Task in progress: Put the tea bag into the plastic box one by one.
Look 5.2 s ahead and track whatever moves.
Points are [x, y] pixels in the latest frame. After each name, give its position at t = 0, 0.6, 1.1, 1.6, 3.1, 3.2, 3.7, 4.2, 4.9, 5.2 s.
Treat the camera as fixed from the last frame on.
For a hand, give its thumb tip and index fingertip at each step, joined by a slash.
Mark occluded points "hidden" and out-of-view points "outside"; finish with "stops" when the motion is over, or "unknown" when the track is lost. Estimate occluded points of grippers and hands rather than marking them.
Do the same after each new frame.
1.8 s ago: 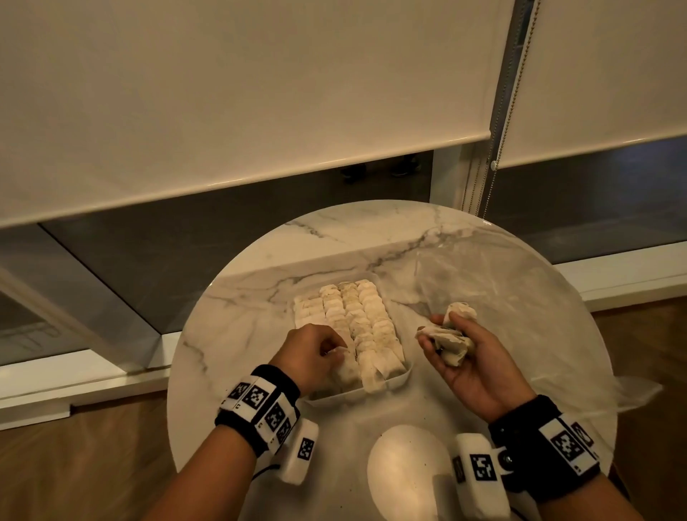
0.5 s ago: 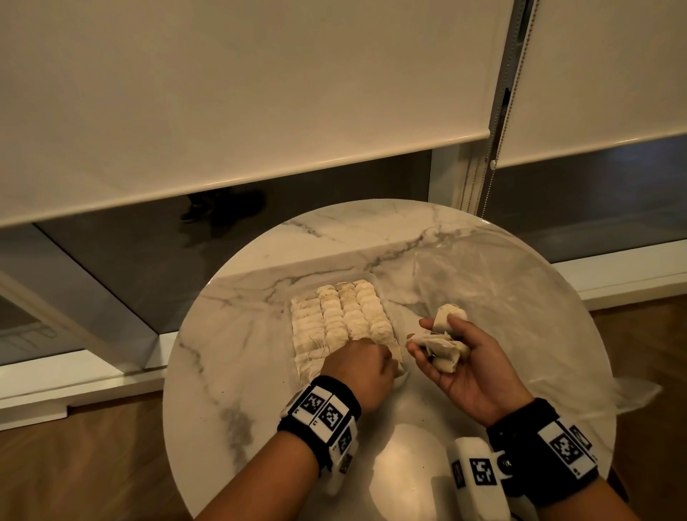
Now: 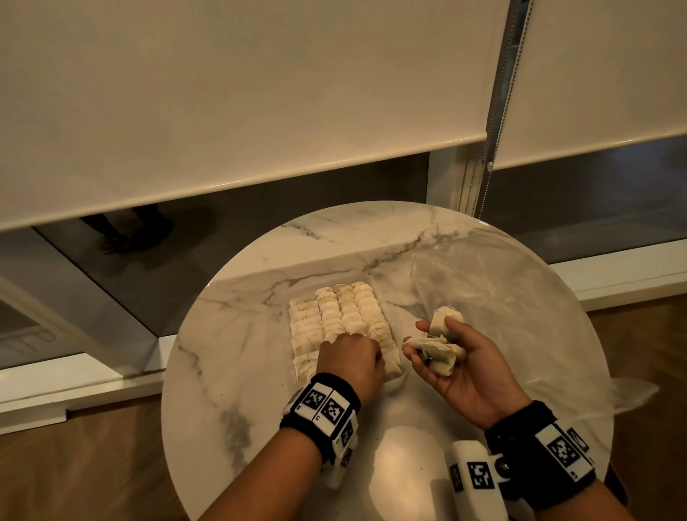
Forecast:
bunch of white tea bags: [440, 344] [438, 343] [424, 349] [432, 347] [403, 357] [400, 363] [415, 356] [424, 353] [415, 354] [396, 367]
white tea bag: hidden hidden [397, 343] [343, 344] hidden hidden hidden hidden hidden hidden
white tea bag: hidden hidden hidden hidden [394, 362] [395, 369] [332, 343] [306, 376] [321, 369] hidden
left hand: [380, 352]/[375, 358] [384, 346]/[398, 334] [390, 337]/[395, 335] [336, 331]/[347, 326] [397, 358]/[404, 341] [393, 359]/[401, 351] [320, 326]/[330, 324] [307, 353]/[316, 361] [330, 376]/[305, 390] [344, 347]/[329, 366]
right hand: [444, 318]/[416, 326] [444, 320]/[415, 327] [424, 325]/[389, 328] [426, 331]/[405, 335] [400, 336]/[368, 346] [395, 339]/[363, 348] [410, 345]/[391, 352] [420, 341]/[400, 349] [408, 340]/[383, 350] [392, 344]/[363, 361]

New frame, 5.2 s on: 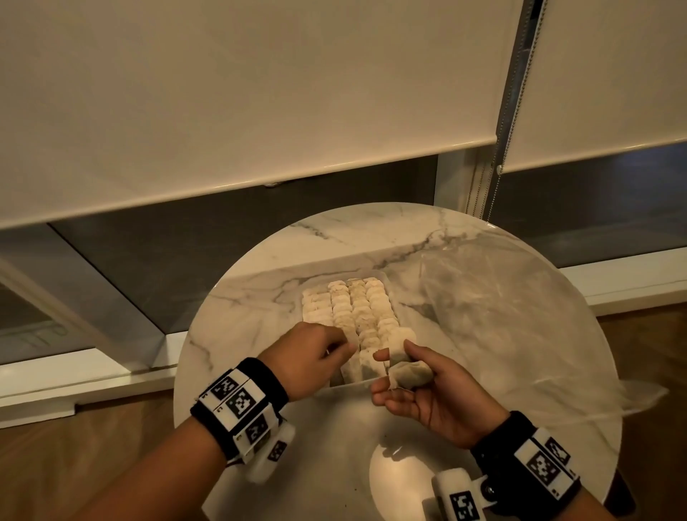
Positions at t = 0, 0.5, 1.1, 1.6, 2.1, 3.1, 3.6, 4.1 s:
white tea bag: hidden [375, 356] [340, 363] [343, 366] hidden hidden hidden hidden
white tea bag: hidden [396, 393] [408, 383] [401, 390] [400, 345] [392, 354] [389, 351] hidden
left hand: [355, 343]/[340, 361] [370, 344]/[368, 346] [334, 351]/[335, 348] [333, 356]/[337, 345] [381, 378]/[368, 382] [384, 382]/[373, 375] [385, 386]/[373, 376] [380, 386]/[374, 374]
right hand: [403, 341]/[374, 357] [380, 369]/[362, 382] [401, 375]/[394, 338] [400, 364]/[395, 350] [404, 325]/[401, 312] [389, 338]/[371, 330] [404, 333]/[373, 325] [388, 387]/[386, 379]

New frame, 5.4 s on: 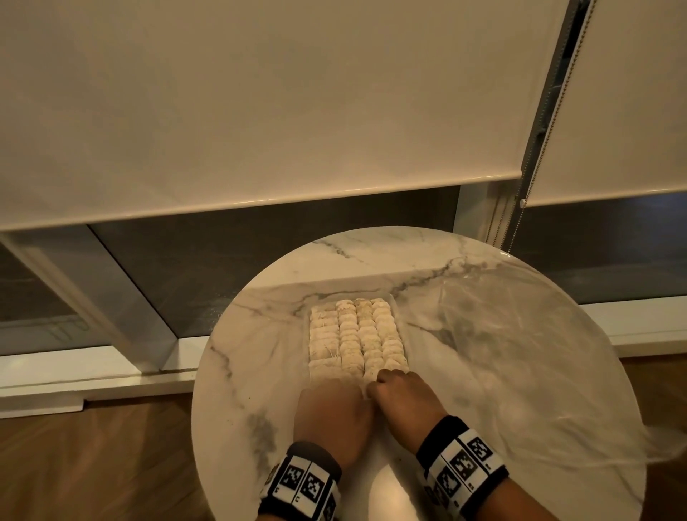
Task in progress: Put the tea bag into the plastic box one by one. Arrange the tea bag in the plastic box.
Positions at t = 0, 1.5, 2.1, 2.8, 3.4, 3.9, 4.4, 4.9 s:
left hand: [370, 402]/[357, 402] [323, 396]/[295, 343] [344, 389]/[284, 321] [352, 378]/[287, 317] [350, 381]/[287, 319] [313, 387]/[287, 320] stops
right hand: [382, 391]/[376, 389] [391, 386]/[398, 357] [389, 384]/[397, 372] [365, 385]/[405, 306] [362, 380]/[404, 309] [386, 382]/[406, 323] [381, 380]/[402, 321] [381, 378]/[403, 320]

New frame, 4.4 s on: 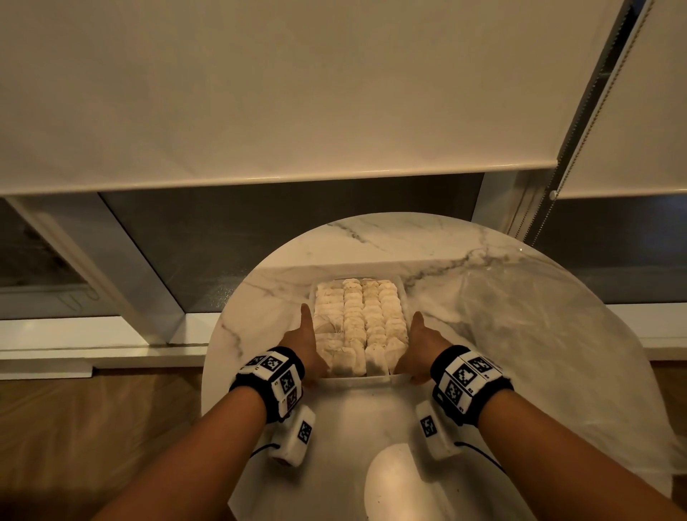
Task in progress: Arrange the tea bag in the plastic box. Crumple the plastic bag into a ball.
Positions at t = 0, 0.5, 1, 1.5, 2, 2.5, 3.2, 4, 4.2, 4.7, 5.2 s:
clear plastic box: [360, 331] [360, 332] [358, 332] [360, 331] [360, 331] [361, 332] [359, 331] [354, 331] [352, 331] [347, 334] [376, 341]
left hand: [321, 370]/[302, 301] [323, 370]/[301, 302] [357, 367]/[298, 301] [363, 369]/[300, 300] [360, 369]/[299, 300] [359, 367]/[298, 301] [321, 368]/[303, 303] [345, 365]/[286, 307] [313, 351]/[286, 331] [291, 356]/[283, 343] [353, 342]/[351, 327]
right hand: [396, 370]/[420, 311] [396, 367]/[421, 310] [388, 369]/[424, 306] [378, 371]/[420, 300] [376, 369]/[416, 306] [395, 368]/[401, 325] [393, 370]/[424, 305] [364, 361]/[401, 315] [392, 347]/[395, 332] [386, 347]/[378, 343] [531, 354]/[599, 302]

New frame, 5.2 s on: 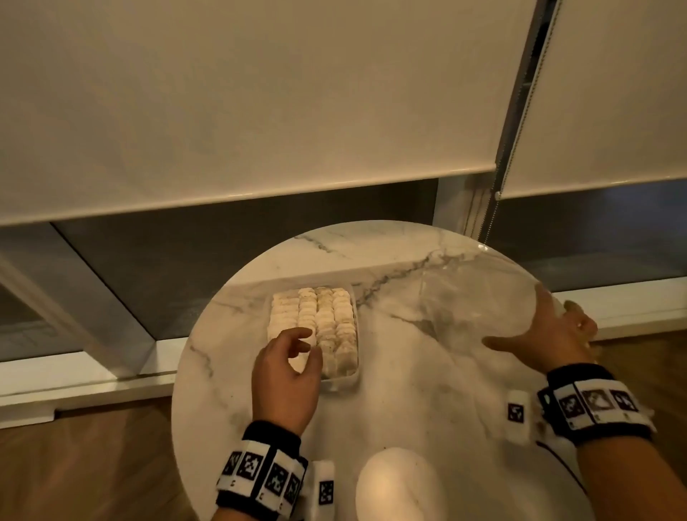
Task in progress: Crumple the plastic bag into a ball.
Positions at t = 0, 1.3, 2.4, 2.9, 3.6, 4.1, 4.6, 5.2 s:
clear plastic bag: [505, 328] [411, 382] [443, 312] [424, 349] [422, 356] [433, 341] [403, 369] [394, 363]
left hand: [318, 349]/[314, 334] [365, 398]/[392, 327] [335, 340]/[352, 347] [401, 387]/[387, 336] [410, 403]/[382, 345] [384, 405]/[392, 414] [303, 393]/[302, 388] [382, 375]/[377, 381]
right hand: [484, 342]/[538, 289] [446, 388]/[411, 359] [401, 407]/[387, 335] [385, 340]/[353, 338] [408, 324]/[396, 337] [416, 323]/[419, 332] [499, 308]/[507, 308] [385, 332]/[350, 340]

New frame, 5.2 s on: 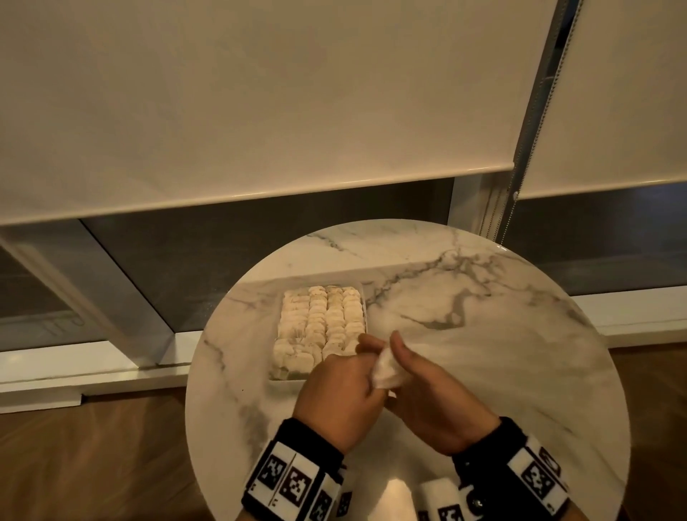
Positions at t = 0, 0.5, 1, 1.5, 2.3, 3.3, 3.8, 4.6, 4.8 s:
clear plastic bag: [395, 365] [397, 370] [387, 349] [365, 339] [378, 401] [382, 349] [407, 370] [441, 368] hidden
left hand: [386, 376]/[381, 382] [358, 378]/[346, 398] [301, 364]/[318, 366] [317, 356]/[304, 318] [387, 401]/[360, 421] [374, 350]/[386, 340] [402, 374]/[405, 367] [434, 400]/[439, 404] [466, 411]/[468, 410]
right hand: [389, 333]/[356, 340] [448, 316]/[444, 339] [373, 362]/[378, 365] [383, 382]/[380, 400] [362, 412]/[390, 423] [388, 347]/[363, 350] [411, 335]/[388, 343] [423, 338]/[418, 360] [455, 332]/[455, 366]

